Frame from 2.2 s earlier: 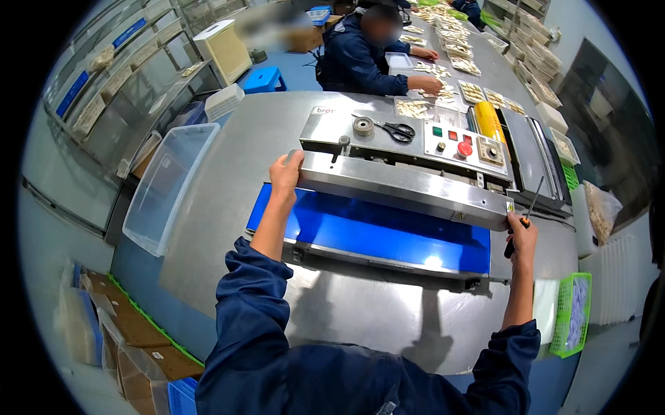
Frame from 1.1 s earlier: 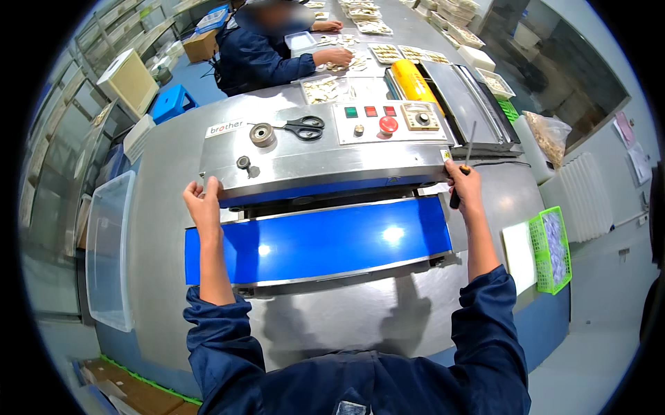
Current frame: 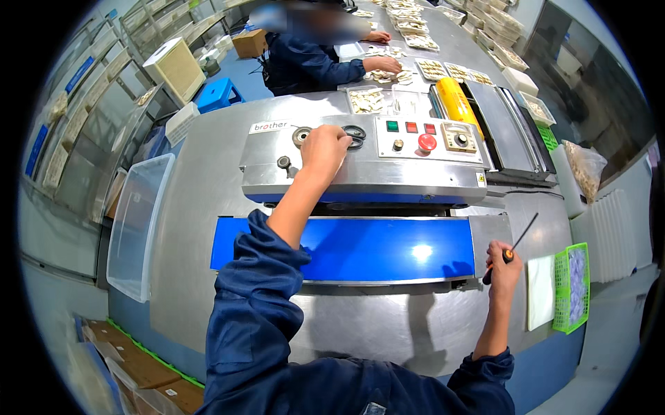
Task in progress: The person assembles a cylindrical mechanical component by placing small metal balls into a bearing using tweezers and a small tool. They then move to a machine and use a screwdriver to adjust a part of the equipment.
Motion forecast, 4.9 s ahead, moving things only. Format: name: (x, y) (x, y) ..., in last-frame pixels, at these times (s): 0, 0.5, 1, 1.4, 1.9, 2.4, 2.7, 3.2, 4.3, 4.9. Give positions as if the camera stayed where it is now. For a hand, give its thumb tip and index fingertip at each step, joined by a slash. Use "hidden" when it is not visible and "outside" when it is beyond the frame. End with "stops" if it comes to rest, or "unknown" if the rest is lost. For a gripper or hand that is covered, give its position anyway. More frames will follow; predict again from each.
black and orange screwdriver: (507, 255) (516, 288) (397, 297) (351, 298) (355, 288) (326, 223) (322, 211) (310, 214) (274, 165) (272, 152)
small metal screw: hidden hidden (318, 247) (302, 238) (313, 239) (313, 200) (306, 191) (298, 185) (298, 174) hidden
left hand: (347, 141)/(343, 140) (340, 132)/(333, 134) (314, 241)/(323, 238) (295, 238)/(303, 235) (308, 235)/(315, 234) (301, 197)/(306, 197) (293, 190)/(299, 190) (295, 182)/(298, 181) (301, 181)/(303, 171) (297, 175)/(297, 170)
right hand: (493, 241)/(492, 247) (504, 273)/(502, 279) (395, 324)/(396, 285) (361, 320)/(353, 289) (374, 307)/(357, 275) (336, 234)/(352, 201) (334, 222)/(354, 200) (321, 228)/(336, 202) (271, 162)/(282, 138) (259, 131)/(285, 116)

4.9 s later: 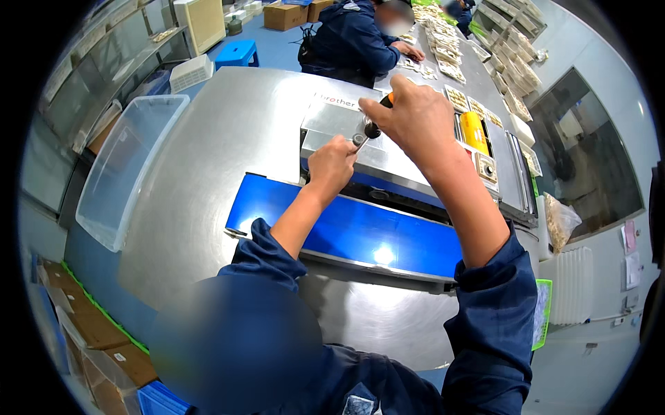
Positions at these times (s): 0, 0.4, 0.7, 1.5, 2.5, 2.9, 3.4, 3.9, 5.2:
black and orange screwdriver: (373, 128) (377, 122) (373, 123) (368, 118) (552, 161) (564, 261) (554, 270) (531, 280) (515, 285)
small metal screw: hidden hidden hidden hidden hidden hidden (459, 161) (477, 234) (470, 233)
left hand: (352, 156)/(352, 152) (371, 141)/(366, 135) (366, 139)/(363, 136) (364, 141)/(368, 134) (406, 138)/(406, 133) (398, 132)/(395, 130) (456, 159)/(454, 157) (477, 232)/(479, 233) (469, 229)/(470, 231)
right hand: (372, 104)/(396, 102) (376, 92)/(400, 100) (374, 105)/(384, 94) (363, 101)/(382, 88) (568, 157)/(569, 158) (573, 262)/(576, 261) (564, 277)/(565, 273) (542, 295)/(547, 282) (503, 305)/(527, 293)

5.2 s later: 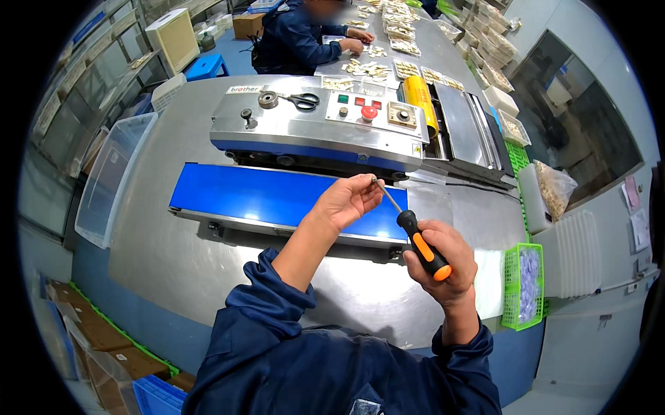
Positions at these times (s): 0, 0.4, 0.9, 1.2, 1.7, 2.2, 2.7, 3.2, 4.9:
black and orange screwdriver: (408, 222) (423, 215) (419, 169) (422, 145) (410, 136) (452, 225) (340, 188) (344, 165) (347, 163)
small metal screw: (375, 179) (373, 178) (386, 155) (387, 146) (385, 142) (400, 202) (408, 180) (415, 158) (389, 147)
left hand: (371, 175)/(374, 177) (371, 173)/(375, 174) (385, 154)/(388, 152) (389, 154)/(389, 145) (385, 154)/(388, 145) (387, 205)/(389, 205) (353, 180)/(355, 176) (348, 164)/(352, 149) (350, 160)/(356, 147)
right hand: (405, 253)/(425, 231) (428, 239)/(448, 218) (423, 177)/(442, 163) (423, 145)/(438, 134) (410, 135)/(420, 124) (470, 237)/(473, 225) (404, 212)/(401, 204) (418, 165)/(415, 161) (397, 149)/(394, 148)

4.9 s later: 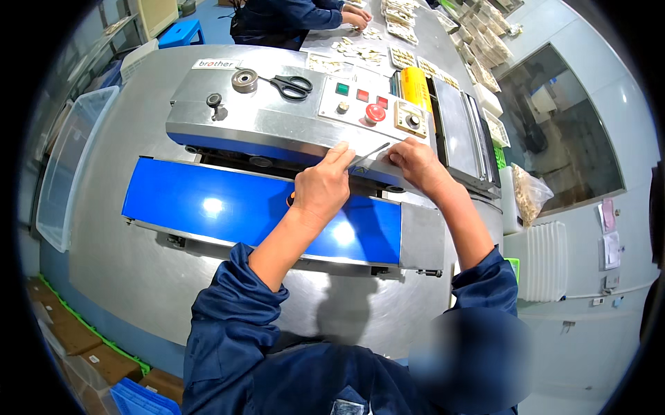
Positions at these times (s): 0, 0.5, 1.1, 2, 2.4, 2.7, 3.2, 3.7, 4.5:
right hand: (398, 158)/(395, 157) (391, 154)/(401, 155) (392, 157)/(401, 157) (403, 159)/(402, 159) (395, 154)/(405, 159) (390, 151)/(401, 156) (396, 150)/(404, 151) (387, 151)/(400, 161) (384, 152)/(398, 153)

